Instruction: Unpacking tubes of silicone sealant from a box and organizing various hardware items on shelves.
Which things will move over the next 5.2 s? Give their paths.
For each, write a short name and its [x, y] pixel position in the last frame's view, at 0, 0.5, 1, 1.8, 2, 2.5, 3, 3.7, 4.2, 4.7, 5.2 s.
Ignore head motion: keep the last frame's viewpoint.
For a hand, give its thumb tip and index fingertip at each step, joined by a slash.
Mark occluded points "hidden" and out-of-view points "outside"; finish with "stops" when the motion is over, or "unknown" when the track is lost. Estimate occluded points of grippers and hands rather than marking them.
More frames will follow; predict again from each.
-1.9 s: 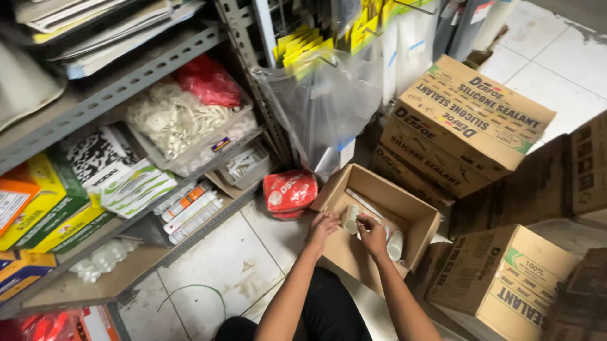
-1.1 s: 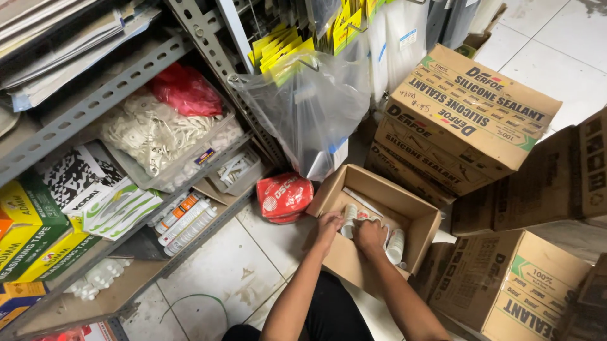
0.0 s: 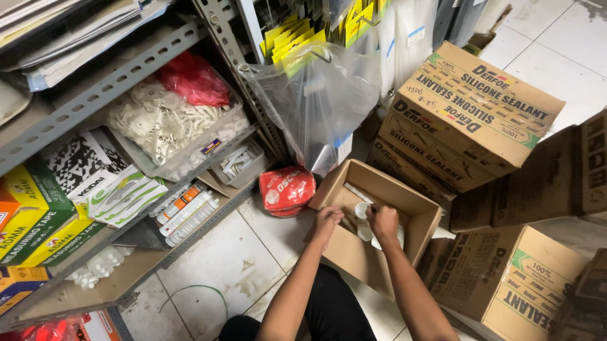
white sealant tube with red label: [362, 210] [367, 201] [367, 198] [370, 203] [363, 212] [326, 213] [276, 228] [187, 292] [125, 310] [109, 282] [102, 278]
left hand: [338, 212]/[338, 207] [346, 217]/[343, 202] [353, 221]/[349, 198] [359, 239]/[355, 218] [361, 246]/[353, 240] [337, 242]/[330, 249] [289, 258]/[290, 252] [208, 310]/[213, 313] [149, 317]/[157, 315] [112, 284]/[119, 284] [93, 276]/[104, 276]
right hand: [368, 209]/[370, 209] [380, 198]/[386, 199] [394, 191]/[392, 194] [398, 174]/[391, 187] [375, 190]/[376, 188] [333, 228]/[337, 217] [292, 249]/[288, 237] [210, 304]/[210, 290] [144, 324]/[147, 311] [122, 294]/[116, 286] [115, 296]/[101, 281]

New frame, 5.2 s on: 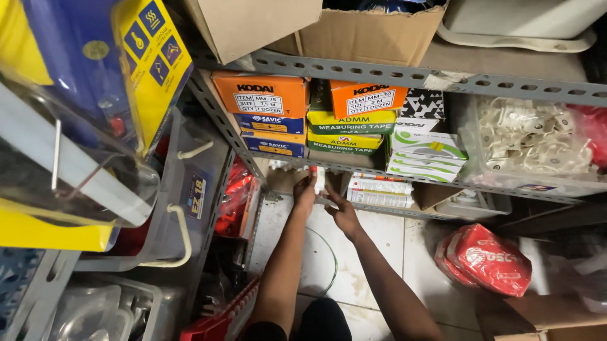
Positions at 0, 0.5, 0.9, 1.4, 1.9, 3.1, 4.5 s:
left hand: [317, 171]/[319, 177] [313, 172]/[306, 172] [312, 174]/[305, 176] [319, 182]/[305, 174] [320, 184]/[308, 173] [334, 211]/[323, 199] outside/[536, 340]
right hand: [325, 207]/[327, 186] [325, 210]/[330, 192] [324, 212]/[328, 195] [325, 214]/[329, 196] [327, 216]/[331, 198] [351, 230]/[355, 215] outside

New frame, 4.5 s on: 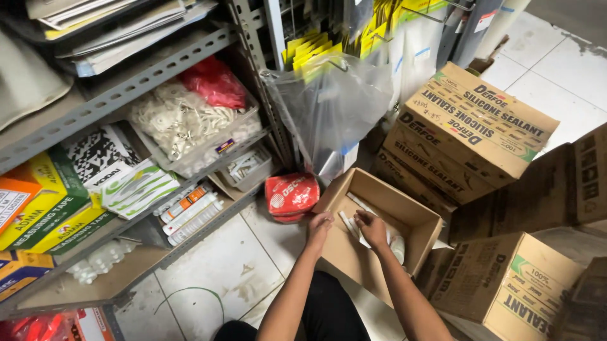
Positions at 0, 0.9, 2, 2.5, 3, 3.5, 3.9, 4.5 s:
white sealant tube: hidden [365, 230] [377, 214] [366, 209] [372, 202] [376, 202] [364, 197] [325, 206]
left hand: [333, 219]/[330, 212] [345, 217]/[345, 213] [338, 220]/[333, 212] [358, 229]/[352, 205] [367, 224]/[359, 214] [379, 226]/[366, 227] [370, 214]/[360, 225] [329, 223]/[327, 234]
right hand: [355, 220]/[356, 211] [367, 238]/[366, 235] [382, 211]/[386, 211] [385, 202]/[386, 199] [393, 187]/[390, 184] [381, 187]/[384, 182] [364, 202]/[369, 196] [326, 217]/[330, 208]

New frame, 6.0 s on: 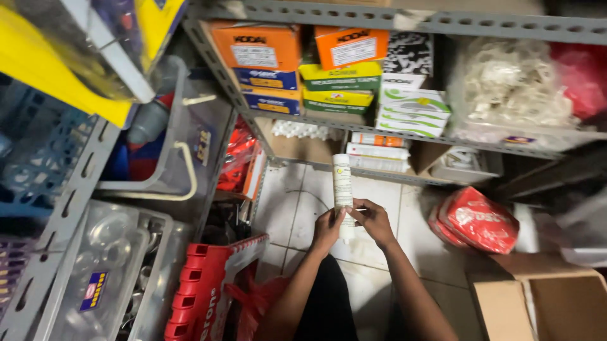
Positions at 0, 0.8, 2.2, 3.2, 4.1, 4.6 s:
white sealant tube: [342, 192] [322, 142] [320, 136] hidden hidden hidden
left hand: [345, 210]/[345, 215] [323, 157]/[322, 162] [323, 136]/[315, 137] [328, 139]/[313, 123] [331, 169]/[325, 163] [353, 214]/[351, 206]
right hand: [345, 209]/[349, 202] [324, 163]/[330, 154] [325, 151]/[330, 139] [331, 158]/[335, 147] [341, 174]/[343, 167] [364, 216]/[366, 206]

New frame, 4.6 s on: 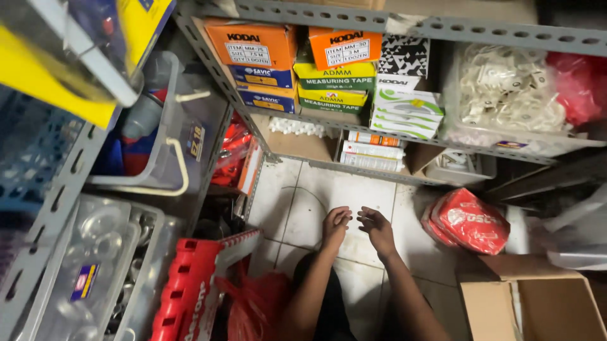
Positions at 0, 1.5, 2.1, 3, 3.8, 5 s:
white sealant tube with red label: hidden outside outside [546, 340] [549, 336] [530, 304]
left hand: [350, 216]/[348, 207] [526, 330]/[533, 326] [530, 332]/[538, 332] outside/[542, 340] outside/[530, 330] [493, 324]/[494, 295]
right hand: [361, 219]/[363, 209] [502, 340]/outside outside outside outside/[531, 340] [510, 336]/[522, 311]

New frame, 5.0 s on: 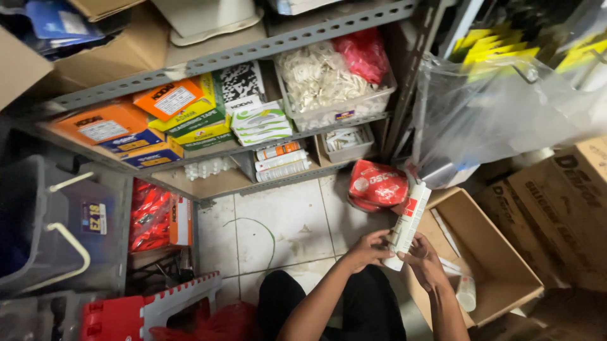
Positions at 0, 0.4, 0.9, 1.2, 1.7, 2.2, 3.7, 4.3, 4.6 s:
white sealant tube with red label: [407, 225] [377, 223] [340, 223] [322, 224] [274, 221] [222, 210] [216, 165] [217, 163] [217, 160]
left hand: [391, 256]/[390, 232] [368, 253]/[368, 234] [335, 250]/[336, 237] [318, 249]/[319, 238] [279, 241]/[274, 233] [234, 236]/[230, 230] [217, 176]/[217, 173] [216, 163]/[216, 162] [215, 158]/[215, 159]
right hand: [401, 257]/[403, 233] [375, 256]/[374, 231] [342, 254]/[339, 232] [327, 252]/[322, 232] [277, 246]/[276, 225] [227, 235]/[226, 217] [213, 176]/[219, 162] [222, 177]/[222, 160] [218, 178]/[219, 158]

